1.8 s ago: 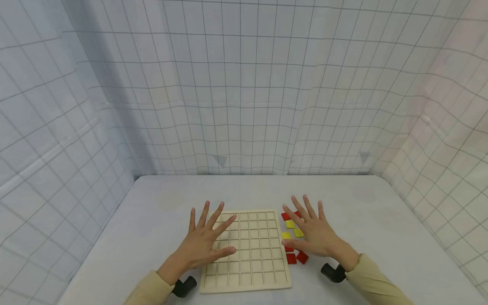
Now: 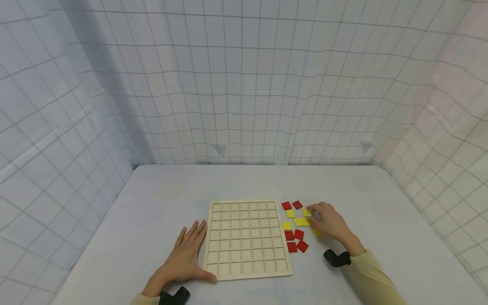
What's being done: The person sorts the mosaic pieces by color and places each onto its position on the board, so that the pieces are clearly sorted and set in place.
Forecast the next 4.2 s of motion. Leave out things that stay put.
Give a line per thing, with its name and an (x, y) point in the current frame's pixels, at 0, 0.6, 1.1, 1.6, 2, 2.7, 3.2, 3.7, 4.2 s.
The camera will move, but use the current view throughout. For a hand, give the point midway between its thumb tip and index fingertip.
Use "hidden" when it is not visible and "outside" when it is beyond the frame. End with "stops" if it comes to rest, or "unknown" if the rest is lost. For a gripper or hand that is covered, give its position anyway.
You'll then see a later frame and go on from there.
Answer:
yellow square mosaic tile: (307, 213) (307, 213) (306, 212) (307, 213) (306, 213) (308, 215) (299, 209) (266, 216) (245, 216)
right hand: (299, 215) (299, 213) (300, 212) (298, 213) (299, 214) (301, 214) (291, 210) (261, 217) (240, 217)

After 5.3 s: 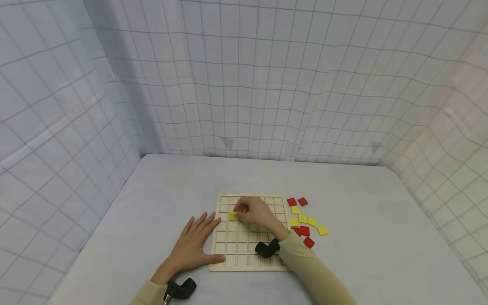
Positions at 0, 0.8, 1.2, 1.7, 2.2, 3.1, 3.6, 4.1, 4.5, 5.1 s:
right hand: (227, 213) (226, 213) (227, 215) (228, 216) (237, 222) (286, 210) stops

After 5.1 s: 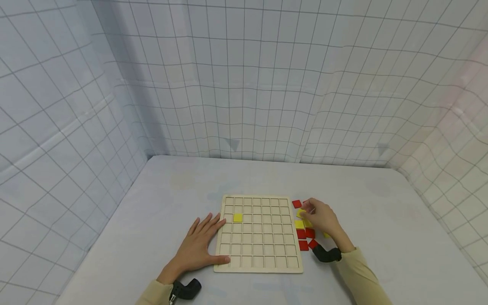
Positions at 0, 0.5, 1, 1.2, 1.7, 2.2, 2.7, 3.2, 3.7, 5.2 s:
yellow square mosaic tile: (302, 212) (295, 209) (276, 211) (267, 212) (252, 213) (247, 216) stops
right hand: (294, 212) (287, 210) (270, 213) (261, 212) (246, 213) (241, 215) (241, 216) (241, 216) (241, 217) (282, 219)

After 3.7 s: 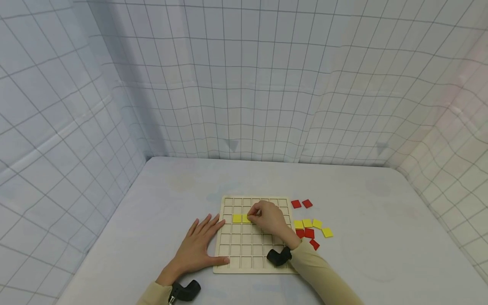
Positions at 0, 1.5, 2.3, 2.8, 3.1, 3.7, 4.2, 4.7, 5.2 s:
yellow square mosaic tile: (299, 225) hidden (298, 222) (299, 222) (300, 222) (301, 221) (299, 216) (283, 213) (266, 217)
right hand: (240, 218) (281, 219) (289, 222) (290, 223) (291, 223) (292, 220) (291, 217) (277, 213) (259, 216)

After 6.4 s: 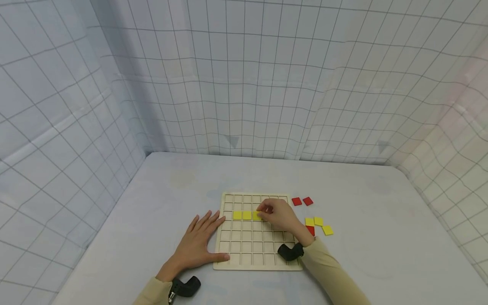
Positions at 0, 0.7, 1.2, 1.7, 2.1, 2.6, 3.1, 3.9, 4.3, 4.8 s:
yellow square mosaic tile: (310, 221) (310, 221) (310, 221) (310, 221) (310, 221) (310, 221) (310, 221) (308, 220) (307, 220) (293, 214)
right hand: (250, 214) (250, 214) (251, 216) (252, 218) (266, 215) (287, 217) (297, 220) (299, 220) (299, 219) (285, 213)

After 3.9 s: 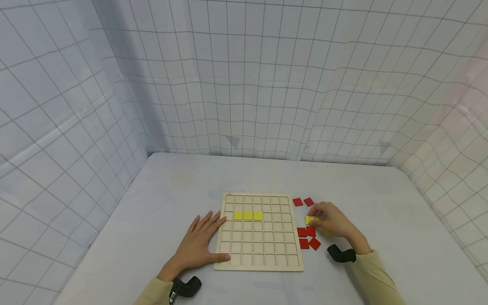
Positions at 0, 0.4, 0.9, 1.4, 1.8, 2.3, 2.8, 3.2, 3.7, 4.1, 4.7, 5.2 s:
yellow square mosaic tile: (310, 220) (308, 220) (294, 215) (274, 214) (268, 216) stops
right hand: (300, 221) (300, 220) (286, 214) (267, 214) (261, 214) (260, 215) (260, 215) (260, 216) (263, 217) (279, 216) (305, 219) (308, 223)

